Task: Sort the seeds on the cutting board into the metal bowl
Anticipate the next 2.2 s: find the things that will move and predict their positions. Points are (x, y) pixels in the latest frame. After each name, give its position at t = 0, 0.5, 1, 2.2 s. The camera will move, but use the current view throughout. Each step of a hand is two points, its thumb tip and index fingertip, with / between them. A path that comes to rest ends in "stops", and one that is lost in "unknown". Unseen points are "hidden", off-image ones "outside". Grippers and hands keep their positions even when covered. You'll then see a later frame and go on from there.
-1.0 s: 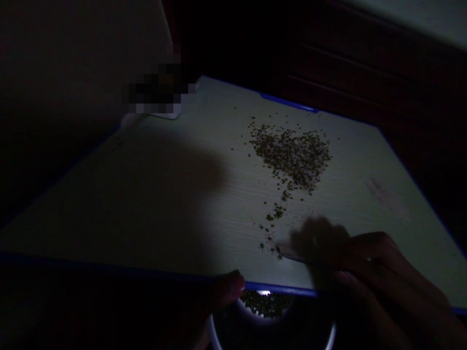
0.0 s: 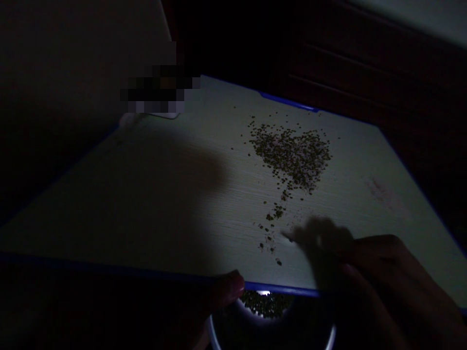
thin metal sorting tool: (302, 245) (300, 261) (296, 268) (290, 248)
left hand: (219, 289)/(235, 271) (244, 281)/(240, 286) (241, 276)/(261, 295) (231, 277)/(254, 275)
right hand: (341, 273)/(329, 258) (343, 291)/(337, 285) (325, 308)/(318, 283) (337, 278)/(328, 265)

